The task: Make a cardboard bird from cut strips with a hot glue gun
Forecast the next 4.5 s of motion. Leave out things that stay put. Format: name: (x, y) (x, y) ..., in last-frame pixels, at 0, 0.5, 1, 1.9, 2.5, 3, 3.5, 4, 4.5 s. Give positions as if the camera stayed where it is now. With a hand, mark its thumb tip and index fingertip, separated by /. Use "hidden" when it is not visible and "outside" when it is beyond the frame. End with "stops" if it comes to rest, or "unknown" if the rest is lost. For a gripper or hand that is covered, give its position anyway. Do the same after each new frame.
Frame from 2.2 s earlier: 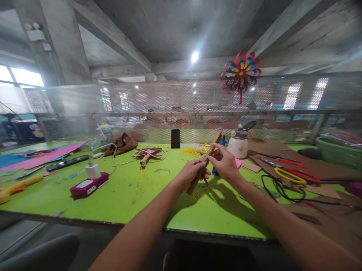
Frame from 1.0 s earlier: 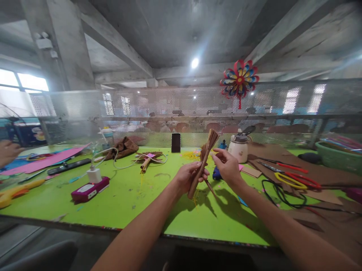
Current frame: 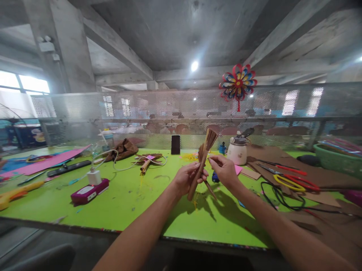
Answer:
brown cardboard bird body with fanned tail: (201, 166) (201, 166) (201, 166) (205, 168) (205, 168) (208, 169) (207, 170) (201, 164) (196, 161)
small brown cardboard wing: (209, 187) (209, 187) (209, 187) (212, 192) (212, 194) (211, 193) (211, 193) (208, 186) (205, 180)
left hand: (199, 166)/(203, 167) (200, 165)/(205, 167) (200, 165)/(206, 167) (201, 166)/(212, 171) (202, 167)/(210, 170) (204, 169)/(210, 171) (204, 169)/(210, 172) (198, 164)/(205, 167) (193, 161)/(200, 162)
right hand: (210, 160)/(208, 162) (209, 162)/(208, 164) (209, 161)/(208, 164) (208, 162)/(205, 166) (207, 164)/(205, 167) (209, 162)/(207, 166) (209, 162)/(206, 164) (210, 160)/(207, 166) (206, 165)/(203, 167)

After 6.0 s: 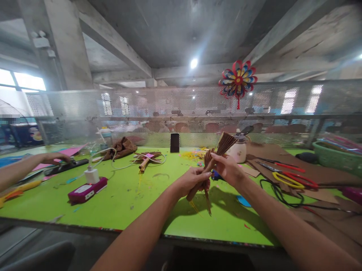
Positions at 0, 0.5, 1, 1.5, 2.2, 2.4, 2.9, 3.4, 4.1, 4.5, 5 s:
brown cardboard bird body with fanned tail: (209, 167) (210, 168) (210, 168) (210, 168) (209, 168) (209, 168) (209, 167) (209, 168) (209, 167) (208, 166) (201, 161)
small brown cardboard wing: (208, 196) (210, 199) (210, 200) (210, 200) (210, 201) (211, 200) (211, 200) (210, 200) (208, 199) (208, 198) (208, 189)
left hand: (211, 174)/(213, 178) (210, 172)/(214, 177) (210, 173)/(214, 177) (210, 173)/(214, 178) (208, 169)/(216, 176) (205, 166)/(215, 175) (205, 168)/(215, 175) (205, 169)/(214, 175) (205, 169)/(210, 175) (203, 167)/(210, 173) (198, 162)/(206, 166)
right hand: (213, 155)/(211, 155) (214, 157)/(212, 157) (214, 158)/(211, 155) (215, 158)/(210, 153) (215, 155)/(209, 156) (215, 155)/(210, 158) (214, 156)/(209, 157) (214, 157)/(207, 155) (213, 158)/(205, 153) (212, 159)/(206, 156) (210, 158)/(203, 158)

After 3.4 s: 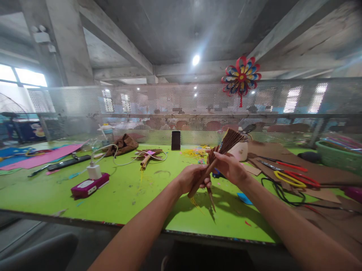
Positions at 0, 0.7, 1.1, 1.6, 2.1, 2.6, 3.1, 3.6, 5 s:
brown cardboard bird body with fanned tail: (211, 165) (211, 164) (210, 163) (203, 158) (206, 162) (208, 164) (190, 155) (193, 156) (198, 160)
small brown cardboard wing: (211, 197) (209, 196) (209, 195) (210, 186) (212, 190) (218, 188) (199, 162) (201, 162) (213, 161)
left hand: (207, 166)/(216, 173) (207, 167)/(212, 172) (205, 165)/(211, 171) (200, 160)/(208, 163) (202, 161)/(209, 167) (209, 166)/(214, 168) (190, 153)/(195, 153) (196, 155)/(200, 154) (206, 168)/(204, 167)
right hand: (216, 154)/(209, 152) (215, 156)/(207, 150) (214, 156)/(208, 153) (212, 155)/(205, 156) (212, 154)/(208, 155) (212, 154)/(208, 157) (205, 169)/(201, 161) (208, 159)/(206, 160) (212, 160)/(213, 164)

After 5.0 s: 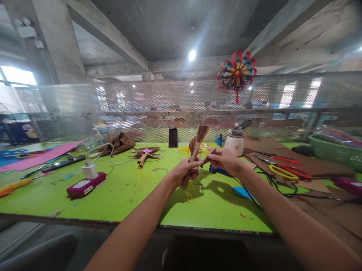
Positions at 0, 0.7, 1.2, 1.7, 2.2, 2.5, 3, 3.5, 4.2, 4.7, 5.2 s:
brown cardboard bird body with fanned tail: (193, 157) (194, 155) (196, 156) (194, 154) (193, 153) (194, 154) (196, 155) (192, 152) (198, 155) (197, 155) (182, 149)
small brown cardboard wing: (209, 157) (207, 152) (203, 152) (202, 151) (202, 149) (203, 150) (211, 148) (222, 144) (211, 148) (211, 150) (226, 147)
left hand: (202, 164)/(200, 163) (202, 161)/(201, 165) (203, 163)/(204, 166) (201, 161)/(202, 165) (201, 160)/(203, 164) (202, 161)/(204, 165) (204, 165)/(203, 162) (197, 160)/(202, 158) (198, 155)/(203, 161) (196, 155)/(202, 160) (183, 149)/(187, 152)
right hand: (207, 156)/(209, 160) (205, 158)/(203, 156) (204, 156)/(202, 155) (206, 151)/(205, 158) (204, 156)/(201, 159) (204, 154)/(203, 159) (209, 149)/(209, 152) (218, 142)/(219, 147) (209, 147)/(209, 154) (209, 148)/(209, 153) (220, 150)/(221, 152)

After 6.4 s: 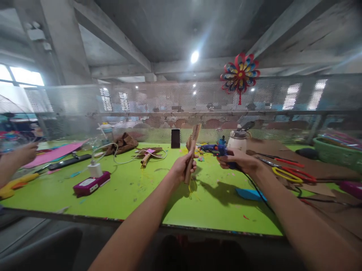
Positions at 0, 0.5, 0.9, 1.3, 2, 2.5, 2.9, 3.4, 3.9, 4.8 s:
blue hot glue gun: (218, 151) (220, 149) (215, 151) stops
right hand: (222, 159)/(220, 158) (227, 159)/(220, 159) (231, 160)/(219, 156) (231, 161)/(223, 159) (229, 162)/(219, 158) (228, 162)/(219, 160) (227, 162)/(218, 160) stops

